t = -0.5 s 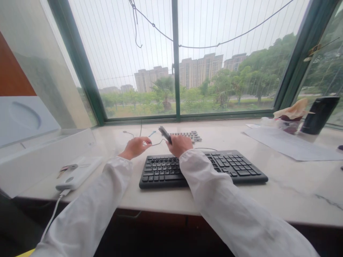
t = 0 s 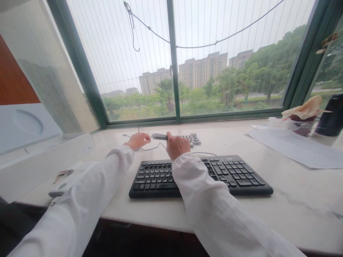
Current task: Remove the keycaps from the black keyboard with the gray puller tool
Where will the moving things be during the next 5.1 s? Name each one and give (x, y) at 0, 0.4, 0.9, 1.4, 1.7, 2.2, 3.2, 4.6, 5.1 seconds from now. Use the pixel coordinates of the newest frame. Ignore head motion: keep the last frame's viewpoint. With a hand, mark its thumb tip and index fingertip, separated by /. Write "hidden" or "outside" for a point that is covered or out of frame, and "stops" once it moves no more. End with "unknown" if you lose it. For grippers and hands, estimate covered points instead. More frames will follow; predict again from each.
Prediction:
gray keycap puller tool: (161, 136) (170, 138) (171, 134) (173, 130) (162, 136) (157, 142) hidden (158, 148) (158, 148)
small black keycap: (149, 139) (157, 137) stops
left hand: (150, 142)/(148, 141) (157, 138)/(157, 137) (158, 139)/(157, 138) (154, 133)/(153, 133) (150, 139)/(151, 140) (146, 139)/(148, 139) (136, 165)/(140, 162) (141, 170)/(142, 169) (141, 170)/(142, 169)
right hand: (169, 140)/(169, 140) (180, 141)/(179, 137) (177, 137)/(178, 136) (163, 132)/(165, 135) (156, 146)/(156, 141) (155, 156)/(151, 146) unknown

